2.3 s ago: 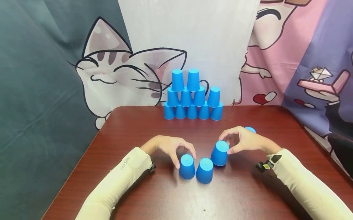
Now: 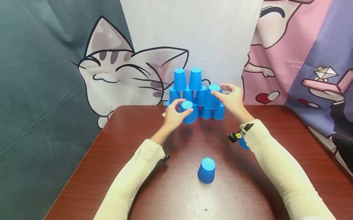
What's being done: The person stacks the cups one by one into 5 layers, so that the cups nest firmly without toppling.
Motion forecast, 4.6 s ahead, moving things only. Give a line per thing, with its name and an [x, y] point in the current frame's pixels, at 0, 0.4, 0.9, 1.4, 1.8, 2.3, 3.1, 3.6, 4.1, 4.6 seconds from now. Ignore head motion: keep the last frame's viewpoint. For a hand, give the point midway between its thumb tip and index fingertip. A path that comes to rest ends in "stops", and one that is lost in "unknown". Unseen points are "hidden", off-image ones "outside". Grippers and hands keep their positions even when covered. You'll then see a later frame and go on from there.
blue plastic cup: [212, 97] [211, 87] [211, 81] stops
blue plastic cup: [188, 112] [187, 113] [187, 112] [187, 114] [186, 114] [183, 110] [184, 101] [187, 90] [187, 81] [188, 70]
left hand: [188, 103] [187, 103] [188, 103] [188, 105] [186, 105] [183, 100] [184, 89] [187, 78] [188, 69] [187, 58]
right hand: [216, 87] [215, 77] [214, 70] [215, 70] [213, 70] [217, 74] [215, 108] [206, 146] [207, 166] [206, 169]

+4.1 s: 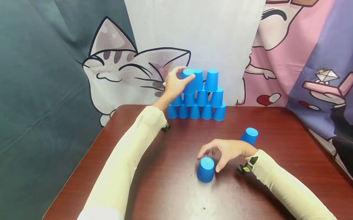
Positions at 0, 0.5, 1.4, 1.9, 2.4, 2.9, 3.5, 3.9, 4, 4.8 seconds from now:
blue plastic cup: [189, 81] [189, 71] [190, 62] stops
blue plastic cup: [206, 169] [206, 170] [208, 170] [208, 170] [207, 170] [208, 171] [207, 167] [205, 154] [205, 152] [210, 127]
left hand: [189, 69] [189, 59] [190, 49] [189, 49] [188, 51] [183, 60] [178, 73] [176, 87] [176, 88] [175, 97]
right hand: [206, 165] [206, 167] [208, 167] [208, 167] [208, 167] [209, 166] [208, 161] [207, 149] [207, 146] [213, 120]

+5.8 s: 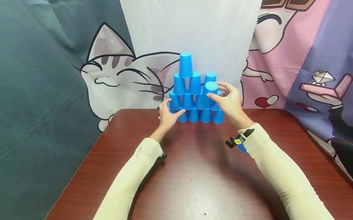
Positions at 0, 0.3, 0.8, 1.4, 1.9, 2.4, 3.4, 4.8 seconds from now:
blue plastic cup: [209, 95] [208, 85] [204, 73] [204, 65] stops
left hand: [176, 103] [176, 103] [175, 103] [175, 103] [177, 105] [177, 106] [178, 110] [183, 112]
right hand: [212, 86] [211, 77] [207, 63] [207, 55] [206, 53] [206, 52] [217, 70] [243, 120]

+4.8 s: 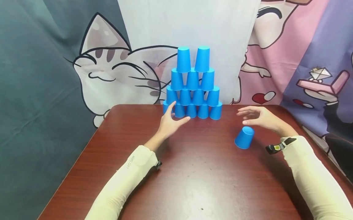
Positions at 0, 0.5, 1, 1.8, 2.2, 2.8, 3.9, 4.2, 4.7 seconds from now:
blue plastic cup: [245, 137] [245, 137] [245, 137] [236, 122] [231, 110] [223, 97] [209, 60] [203, 54] [194, 36]
right hand: [241, 117] [247, 126] [248, 132] [239, 114] [235, 100] [226, 85] [213, 46] [207, 39] [199, 20]

